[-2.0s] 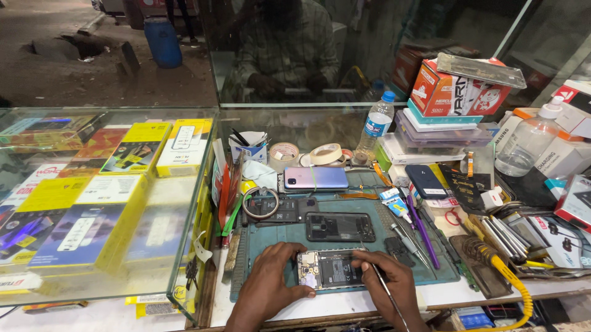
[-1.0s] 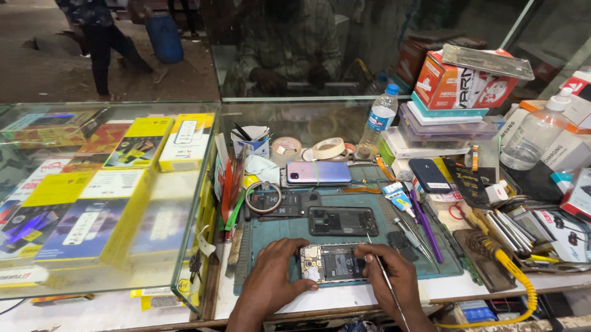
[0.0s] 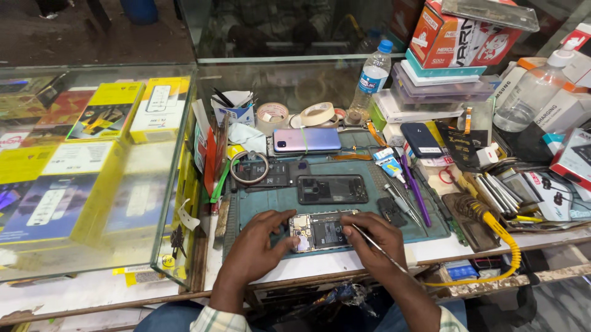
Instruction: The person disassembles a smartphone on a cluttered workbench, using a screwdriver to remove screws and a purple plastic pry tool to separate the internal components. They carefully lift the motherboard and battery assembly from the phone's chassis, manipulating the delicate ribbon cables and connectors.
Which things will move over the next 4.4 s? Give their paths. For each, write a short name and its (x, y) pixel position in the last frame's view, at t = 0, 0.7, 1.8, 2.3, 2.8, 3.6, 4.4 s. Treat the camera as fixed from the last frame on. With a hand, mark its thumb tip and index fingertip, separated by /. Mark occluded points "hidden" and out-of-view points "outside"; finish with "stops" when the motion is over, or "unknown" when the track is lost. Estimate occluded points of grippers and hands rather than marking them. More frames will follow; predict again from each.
thin metal pry tool: (380, 249) (350, 266) (348, 269) (352, 272) (351, 278) (351, 279) (345, 285)
left hand: (298, 246)/(295, 212) (287, 238)/(294, 213) (282, 229)/(294, 214) (283, 236)/(294, 214) stops
right hand: (347, 230)/(344, 219) (323, 252)/(319, 242) (322, 254)/(317, 242) (324, 257)/(321, 247) (321, 263)/(319, 253) (318, 263)/(318, 256) (314, 264)/(315, 260)

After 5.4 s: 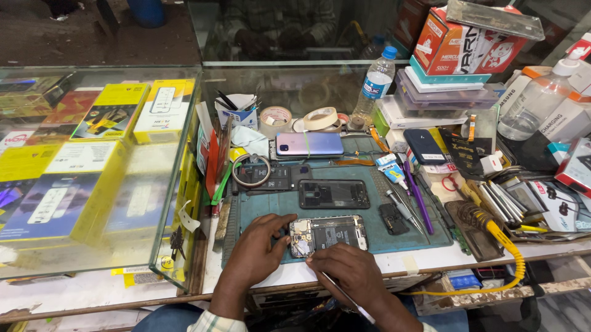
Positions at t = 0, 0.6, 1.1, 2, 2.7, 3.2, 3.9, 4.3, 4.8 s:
thin metal pry tool: (344, 293) (343, 291) (344, 290) (359, 249) (340, 243) (340, 242) (338, 255) (336, 251) (384, 204)
tiny phone component with flex connector: hidden hidden (301, 237) (292, 221) (301, 223) (301, 223) (306, 230) (305, 226) (279, 214)
left hand: (287, 241)/(295, 217) (287, 241)/(295, 222) (289, 244)/(295, 236) (286, 223)/(292, 216) (296, 228)/(293, 205) (296, 227)/(297, 205) (297, 232)/(301, 216) (295, 227)/(298, 218) (271, 214)/(277, 207)
right hand: (313, 269)/(312, 264) (312, 268)/(311, 261) (314, 268)/(314, 261) (333, 234)/(325, 228) (307, 232)/(306, 219) (309, 231)/(307, 222) (312, 239)/(313, 229) (315, 238)/(313, 224) (380, 228)/(393, 249)

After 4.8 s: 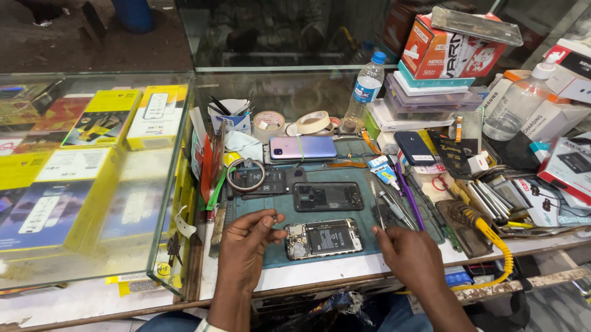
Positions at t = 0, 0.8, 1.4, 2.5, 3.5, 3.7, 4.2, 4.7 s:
thin metal pry tool: (379, 207) (373, 236) stops
purple toothbrush: (410, 196) (405, 187) (385, 189) (332, 231) (325, 243) (335, 240) (336, 240) (331, 278)
tiny phone component with flex connector: (275, 219) (281, 224) (293, 224) (303, 235) (298, 239) (301, 239) (303, 240) (298, 237)
left hand: (268, 220)/(274, 212) (273, 219)/(280, 214) (286, 224)/(289, 213) (295, 234)/(282, 219) (296, 236)/(281, 219) stops
right hand: (376, 230)/(389, 251) (409, 205)/(416, 191) (401, 211)/(395, 190) (341, 239)/(337, 231) (335, 250)/(332, 242) (343, 246)/(339, 239) (344, 247)/(340, 238) (346, 282)/(340, 271)

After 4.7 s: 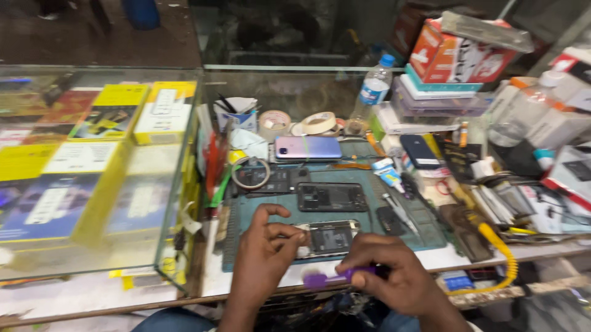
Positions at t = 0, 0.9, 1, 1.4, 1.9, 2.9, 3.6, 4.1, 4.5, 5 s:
purple toothbrush: (340, 276) (346, 240) (342, 236) (350, 236) (354, 231) (418, 199) (410, 212) outside stops
tiny phone component with flex connector: (304, 236) (309, 237) (310, 238) (312, 239) (311, 239) (298, 235) (291, 234) (313, 250) hidden hidden
left hand: (299, 237)/(286, 216) (305, 236)/(291, 211) (306, 237)/(293, 210) (308, 238)/(294, 211) (308, 239)/(296, 214) (295, 235)/(291, 216) (286, 233)/(284, 216) (310, 251)/(308, 233) (321, 319)/(314, 289) (289, 286)/(278, 261)
right hand: (352, 281)/(346, 270) (354, 250)/(350, 241) (349, 246)/(345, 238) (354, 245)/(348, 238) (358, 240)/(354, 234) (423, 215)/(426, 203) (419, 220)/(421, 211) (357, 257)/(354, 242) (360, 288)/(351, 280) (324, 278)/(317, 277)

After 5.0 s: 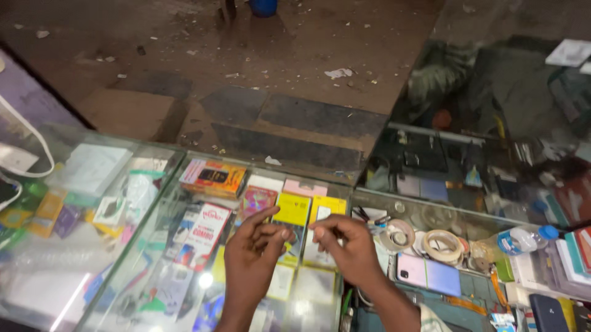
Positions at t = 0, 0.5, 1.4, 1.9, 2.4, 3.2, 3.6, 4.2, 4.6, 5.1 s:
tiny phone component with flex connector: hidden hidden (305, 301) hidden hidden (303, 202) (305, 212) (322, 214) (362, 180) (331, 181)
left hand: (283, 235)/(276, 213) (282, 308)/(277, 290) (290, 294)/(287, 277) (285, 270)/(284, 248) (284, 229)/(284, 213) (291, 205)/(293, 187) (299, 216)/(300, 197) (312, 212)/(319, 194) (308, 155)/(311, 143) (291, 174)/(292, 165)
right hand: (318, 232)/(312, 231) (300, 325)/(299, 324) (313, 306)/(313, 302) (349, 232)/(346, 228) (373, 166)/(370, 162) (316, 205)/(310, 200) (313, 217)/(306, 209) (330, 218)/(325, 212) (367, 183)/(364, 175) (336, 184)/(332, 178)

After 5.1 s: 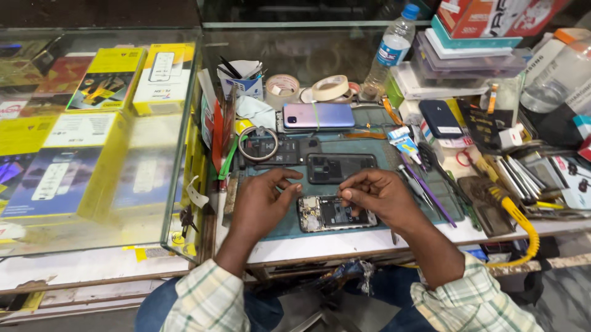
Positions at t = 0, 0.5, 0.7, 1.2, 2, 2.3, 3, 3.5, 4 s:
tiny phone component with flex connector: (341, 191) (316, 172) (316, 176) (315, 183) (313, 183) (316, 182) (337, 160) (340, 170) (341, 170)
left hand: (300, 188)/(300, 177) (311, 179)/(308, 172) (315, 180)/(312, 178) (311, 185)/(311, 186) (309, 188)/(308, 186) (310, 187)/(310, 186) (302, 206)/(300, 188) (307, 225)/(304, 184) (299, 195)/(304, 189)
right hand: (347, 194)/(342, 188) (326, 174)/(318, 167) (325, 179)/(318, 172) (322, 185)/(317, 176) (320, 184)/(318, 178) (322, 183)/(321, 180) (343, 158)/(342, 156) (344, 170)/(344, 169) (344, 161)/(343, 157)

